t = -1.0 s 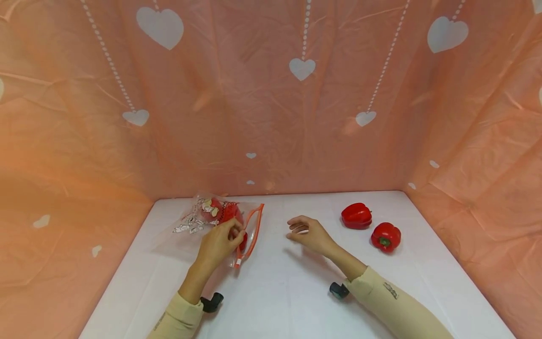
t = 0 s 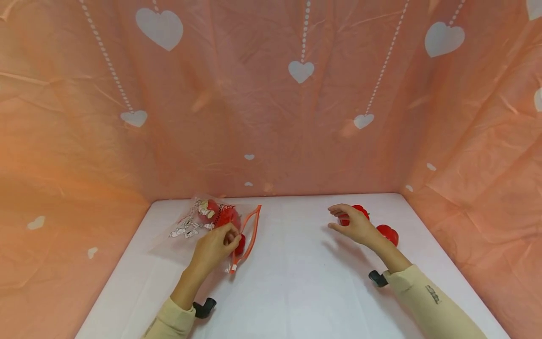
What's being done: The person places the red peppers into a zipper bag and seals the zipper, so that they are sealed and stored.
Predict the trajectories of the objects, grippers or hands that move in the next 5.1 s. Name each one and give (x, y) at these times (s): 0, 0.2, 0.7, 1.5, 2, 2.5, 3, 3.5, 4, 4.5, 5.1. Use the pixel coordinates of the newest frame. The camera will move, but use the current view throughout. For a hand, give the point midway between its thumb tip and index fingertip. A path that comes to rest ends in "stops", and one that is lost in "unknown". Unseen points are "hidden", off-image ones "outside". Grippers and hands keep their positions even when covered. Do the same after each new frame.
red bell pepper: (354, 217) (354, 217) (354, 217) (354, 219) (355, 218) (352, 219) (346, 221) (331, 222) (319, 224) (306, 227) (289, 235)
right hand: (326, 218) (335, 215) (348, 211) (354, 213) (354, 217) (355, 219) (350, 219) (335, 222) (323, 224) (311, 228) (294, 236)

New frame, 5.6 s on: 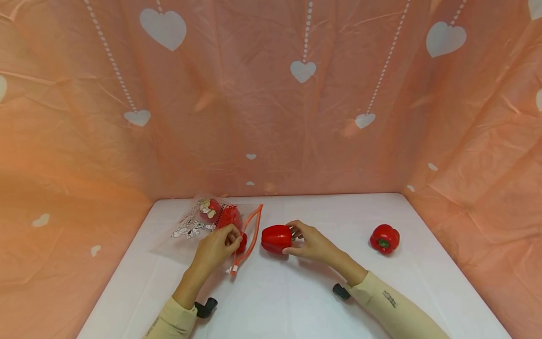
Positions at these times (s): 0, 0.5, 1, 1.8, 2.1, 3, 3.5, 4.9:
red bell pepper: (277, 238) (265, 240) (261, 242) (257, 246) (254, 243) (246, 243) (241, 241) (231, 238)
right hand: (281, 241) (270, 242) (265, 244) (264, 246) (261, 244) (254, 243) (247, 240) (237, 237)

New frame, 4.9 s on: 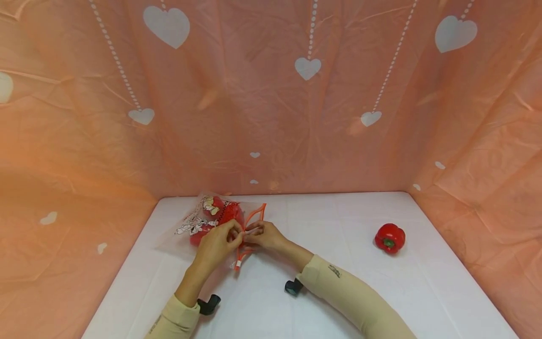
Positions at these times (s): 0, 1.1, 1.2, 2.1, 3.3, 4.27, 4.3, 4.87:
right hand: (241, 236) (254, 234) (256, 234) (287, 238) (337, 234) (367, 233) (368, 234) (375, 239)

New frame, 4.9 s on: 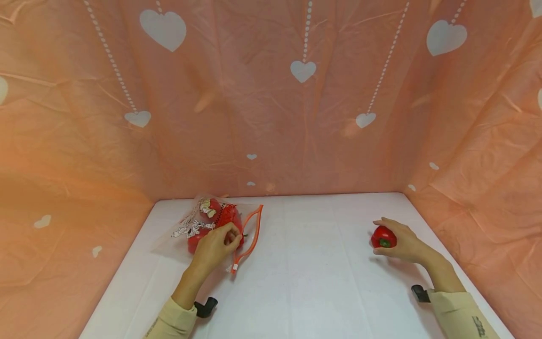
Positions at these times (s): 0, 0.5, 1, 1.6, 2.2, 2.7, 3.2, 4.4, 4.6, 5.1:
red bell pepper with green stem: (385, 238) (386, 240) (384, 241) (378, 240) (359, 238) (344, 234) (328, 230) (288, 232) (281, 234) (266, 237)
right hand: (371, 240) (380, 241) (387, 241) (378, 240) (359, 238) (344, 235) (329, 232) (288, 234) (280, 236) (266, 238)

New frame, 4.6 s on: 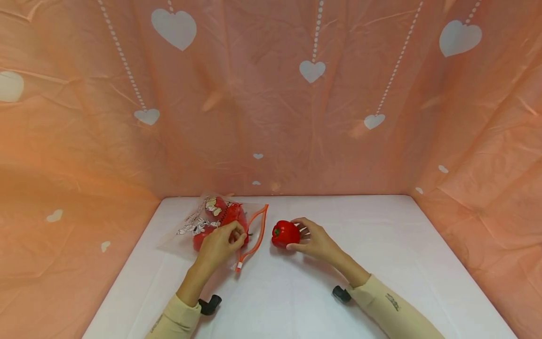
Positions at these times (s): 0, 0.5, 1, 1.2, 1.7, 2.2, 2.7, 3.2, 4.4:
red bell pepper with green stem: (286, 234) (272, 236) (265, 238) (262, 239) (256, 240) (251, 241) (247, 240) (244, 238) (241, 233)
right hand: (285, 236) (271, 237) (265, 238) (262, 239) (260, 240) (258, 241) (252, 239) (252, 240) (247, 235)

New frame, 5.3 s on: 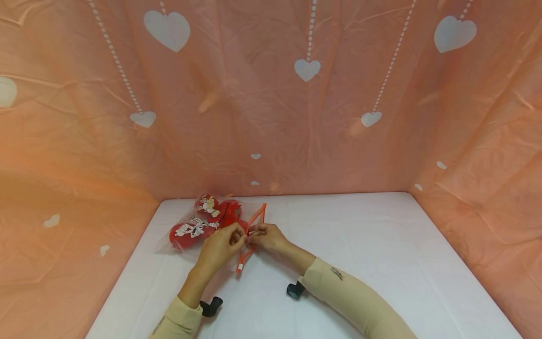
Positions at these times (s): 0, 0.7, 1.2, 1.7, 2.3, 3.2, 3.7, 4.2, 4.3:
left hand: (241, 239) (242, 241) (239, 247) (231, 261) (222, 273) (224, 279) (228, 277) (230, 270) (230, 268)
right hand: (245, 237) (253, 243) (252, 256) (249, 264) (240, 273) (237, 271) (236, 267) stops

